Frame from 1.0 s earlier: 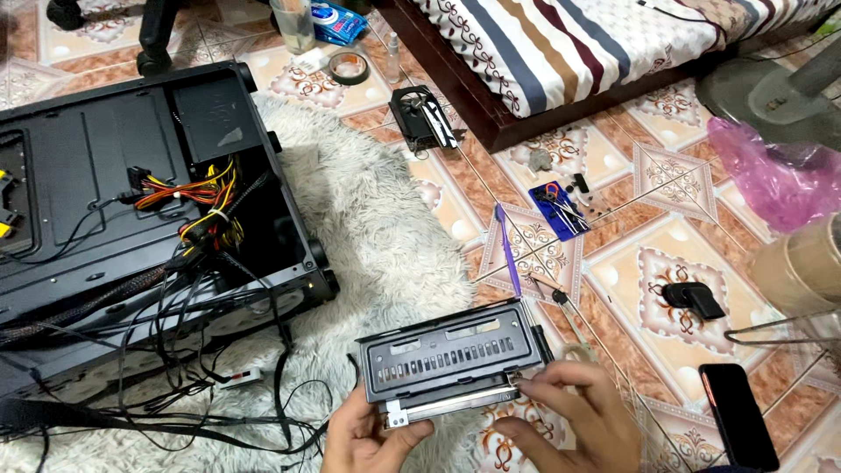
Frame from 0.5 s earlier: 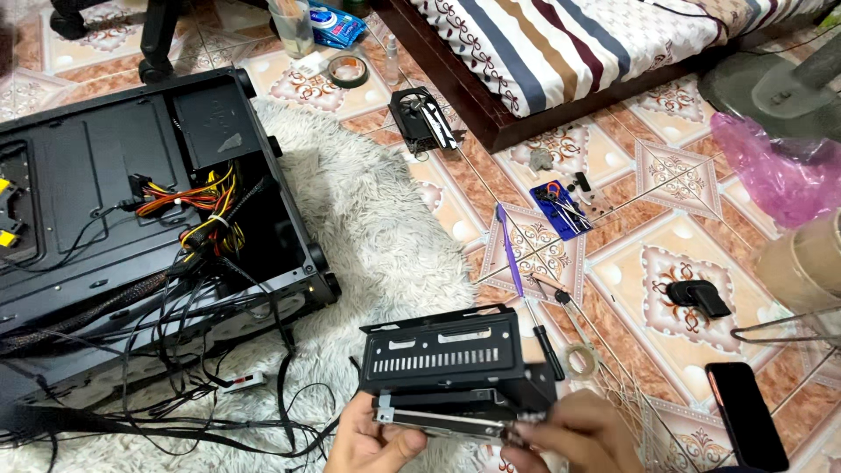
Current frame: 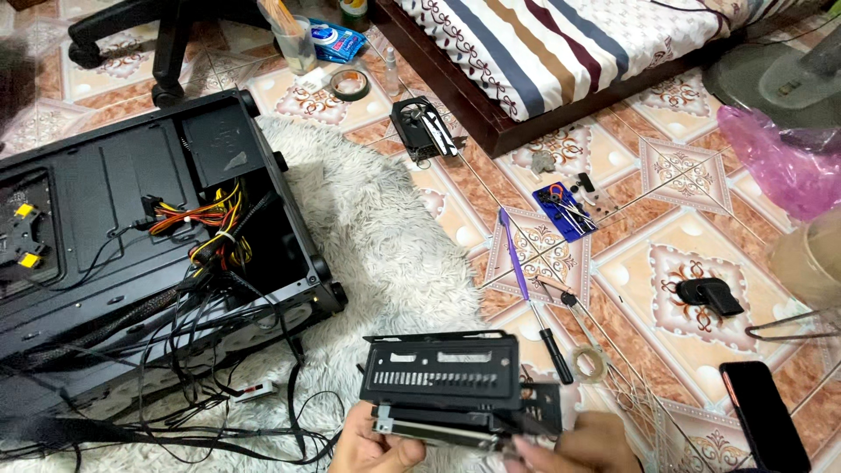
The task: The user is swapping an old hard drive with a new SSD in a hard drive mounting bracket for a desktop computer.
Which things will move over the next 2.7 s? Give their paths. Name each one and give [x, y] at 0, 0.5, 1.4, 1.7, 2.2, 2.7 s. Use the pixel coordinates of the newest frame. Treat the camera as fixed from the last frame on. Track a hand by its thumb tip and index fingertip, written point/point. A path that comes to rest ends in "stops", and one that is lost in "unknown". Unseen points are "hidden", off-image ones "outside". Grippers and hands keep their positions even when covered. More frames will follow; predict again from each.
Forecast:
black metal drive bracket with hard drive: [451, 388] [477, 385] [464, 359] [464, 358] [470, 360] [468, 365]
left hand: [419, 445]/[405, 394] [440, 440]/[417, 391] [443, 420]/[434, 385] [451, 413]/[441, 381] [456, 422]/[446, 384] [454, 422]/[451, 382]
right hand: [512, 444]/[524, 434] [525, 414]/[532, 409] [508, 400]/[519, 393] [495, 404]/[516, 360] [518, 394]/[529, 374] [516, 388]/[519, 371]

